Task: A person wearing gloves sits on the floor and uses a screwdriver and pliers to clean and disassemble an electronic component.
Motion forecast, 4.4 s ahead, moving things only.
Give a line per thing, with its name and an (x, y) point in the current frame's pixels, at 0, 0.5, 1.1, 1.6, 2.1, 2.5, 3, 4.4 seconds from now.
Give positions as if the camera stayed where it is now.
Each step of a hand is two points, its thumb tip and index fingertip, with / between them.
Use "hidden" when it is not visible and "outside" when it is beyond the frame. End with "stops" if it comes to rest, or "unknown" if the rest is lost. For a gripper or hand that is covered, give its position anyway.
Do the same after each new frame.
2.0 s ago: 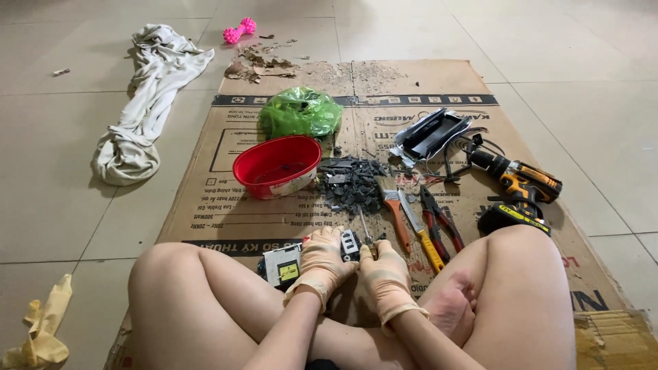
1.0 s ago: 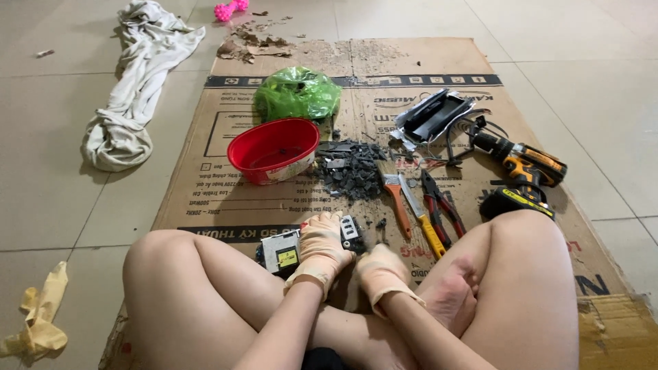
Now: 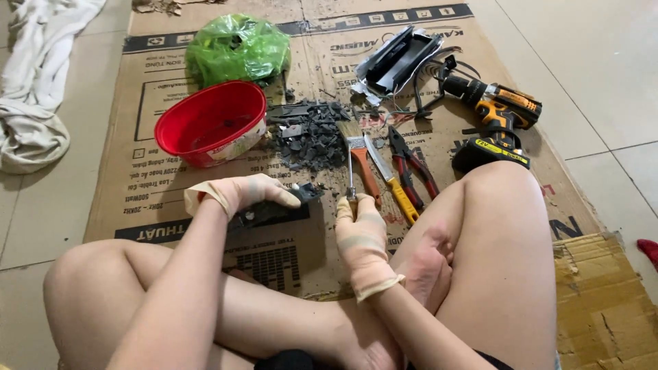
wooden-handled screwdriver: (351, 191) (347, 189) (340, 209) (325, 196) stops
red and black pliers: (409, 162) (409, 162) (409, 162) (409, 162) (402, 153) (409, 148) (321, 192) (342, 200)
left hand: (296, 202)/(280, 197) (286, 176)/(257, 184) (295, 191)/(272, 188) (306, 218)/(292, 194) (303, 217)/(283, 188) (304, 205)/(273, 177) (291, 216)/(280, 173) (295, 216)/(286, 167)
right hand: (344, 199)/(347, 202) (336, 190)/(344, 192) (334, 211)/(341, 208) (362, 180)/(371, 181) (397, 162)/(417, 158) (403, 146)/(415, 157) (353, 187)/(346, 192) (379, 212)/(385, 214)

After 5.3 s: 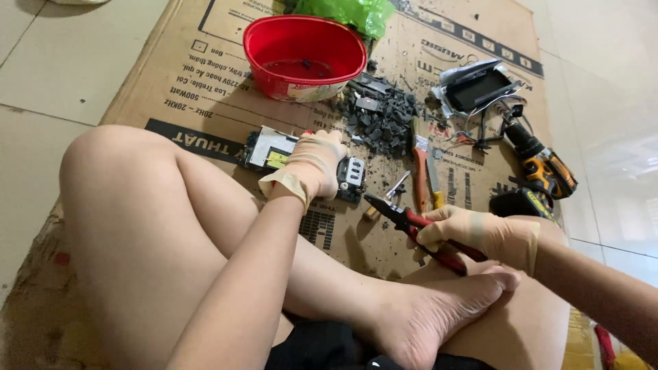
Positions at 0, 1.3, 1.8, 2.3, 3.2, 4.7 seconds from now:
circuit board with metal heat sinks: (304, 163) (306, 169) (315, 169) (316, 170) (318, 167) (308, 177)
red and black pliers: (422, 226) (417, 231) (414, 237) (421, 224) (419, 227) (433, 245)
left hand: (323, 197)/(337, 161) (332, 207)/(347, 171) (348, 205)/(349, 178) (338, 203)/(347, 177) (350, 191)/(354, 167) (317, 203)/(348, 159)
right hand: (422, 238)/(425, 242) (422, 250)/(417, 249) (406, 266)/(408, 253) (431, 250)/(427, 224) (425, 248)/(416, 239) (471, 254)/(451, 254)

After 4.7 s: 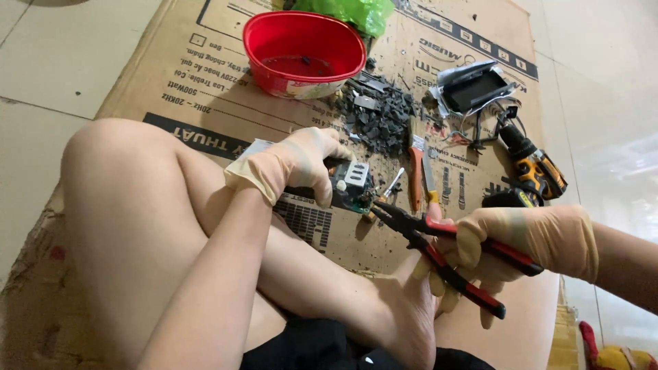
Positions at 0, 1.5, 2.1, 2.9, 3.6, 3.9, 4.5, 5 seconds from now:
circuit board with metal heat sinks: (311, 174) (308, 179) (308, 162) (299, 165) (291, 171) (294, 174) (331, 175) (338, 178)
wooden-handled screwdriver: (386, 194) (386, 194) (386, 194) (386, 194) (406, 211) (393, 212) (400, 212) (400, 212)
red and black pliers: (437, 245) (438, 229) (423, 213) (469, 183) (479, 217) stops
left hand: (321, 200)/(352, 157) (319, 210)/(346, 173) (331, 200)/(352, 157) (325, 193)/(339, 167) (322, 222)/(338, 160) (318, 220)/(336, 166) (328, 217)/(347, 159) (337, 205)/(349, 159)
right hand: (474, 255)/(455, 254) (472, 238)/(429, 259) (438, 232)/(420, 219) (467, 199)/(475, 206) (356, 214)/(359, 227) (354, 218)/(355, 230) (360, 213)/(342, 208) (333, 210)/(332, 192)

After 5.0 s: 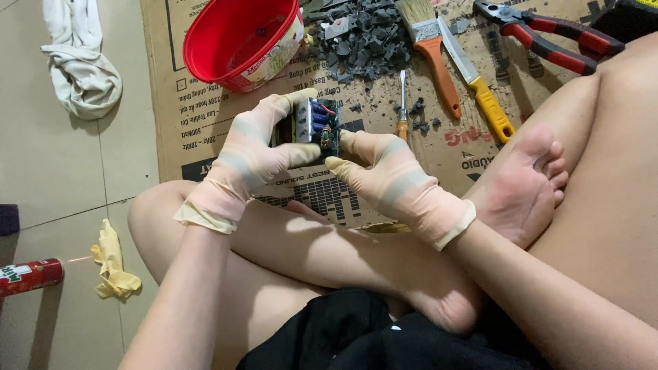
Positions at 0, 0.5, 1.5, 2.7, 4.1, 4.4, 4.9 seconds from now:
circuit board with metal heat sinks: (311, 125) (308, 129) (311, 129) (286, 136) (296, 135) (298, 139) (302, 143)
wooden-handled screwdriver: (403, 115) (403, 115) (403, 115) (356, 171) (363, 165) (364, 159) (363, 159)
left hand: (325, 154)/(316, 94) (331, 139)/(311, 100) (331, 180)/(312, 85) (337, 159)/(326, 102) (341, 160)/(336, 103) (341, 158)/(335, 107) (347, 154)/(333, 108)
right hand: (323, 163)/(321, 141) (325, 166)/(320, 144) (333, 153)/(329, 142) (364, 180)/(359, 192) (373, 174)/(363, 189) (376, 173)/(368, 185) (366, 167)/(378, 183)

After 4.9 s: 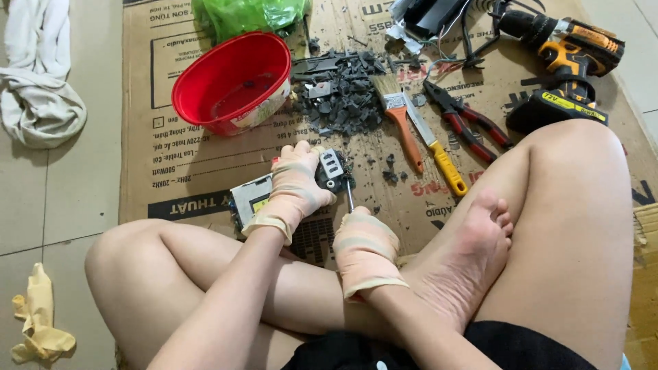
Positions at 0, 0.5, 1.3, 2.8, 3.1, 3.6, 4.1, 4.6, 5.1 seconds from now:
wooden-handled screwdriver: (351, 207) (352, 198) (352, 179) (355, 158) (339, 145) (346, 159) (348, 178) (351, 195) (353, 184)
left hand: (330, 202)/(317, 162) (333, 196)/(316, 160) (330, 199)/(315, 157) (320, 189)/(315, 164) (319, 187)/(315, 164) (326, 191)/(318, 164) (326, 191)/(317, 162) (324, 195)/(316, 165) (323, 197)/(316, 163)
right hand: (349, 214)/(357, 229) (358, 199)/(351, 225) (353, 173)/(364, 173) (363, 149)/(373, 164) (338, 147)/(352, 150) (349, 157)/(357, 164) (353, 175)/(363, 173) (350, 214)/(363, 205) (360, 180)/(363, 195)

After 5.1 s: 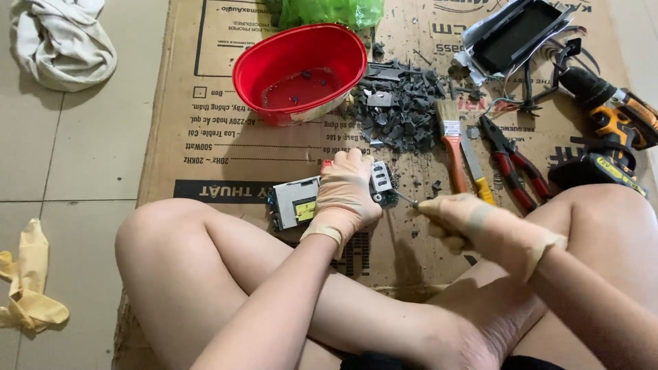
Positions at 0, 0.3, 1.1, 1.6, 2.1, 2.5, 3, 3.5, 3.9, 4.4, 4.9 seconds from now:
circuit board with metal heat sinks: (331, 195) (329, 195) (333, 200) (332, 198) (332, 198) (331, 198) (333, 198) (330, 198) (333, 201) (339, 189) (347, 210)
wooden-handled screwdriver: (417, 205) (419, 177) (394, 162) (395, 163) (388, 153) (386, 154) (388, 163) (386, 179) (383, 177) hidden hidden
left hand: (370, 205)/(367, 168) (368, 204)/(364, 166) (371, 211)/(366, 171) (371, 210)/(368, 169) (370, 211)/(368, 175) (367, 209)/(366, 173) (369, 208)/(366, 177) (365, 202)/(358, 171) (370, 201)/(360, 173) (313, 195)/(322, 181) (364, 218)/(365, 199)
right hand: (423, 202)/(418, 215) (426, 172)/(426, 165) (392, 110)/(417, 148) (389, 112)/(411, 154) (385, 116)/(402, 151) (381, 115)/(400, 154) (377, 116)/(400, 154) (382, 166)/(412, 186) (370, 160)/(397, 184) (313, 190)/(340, 211) (390, 155)/(410, 191)

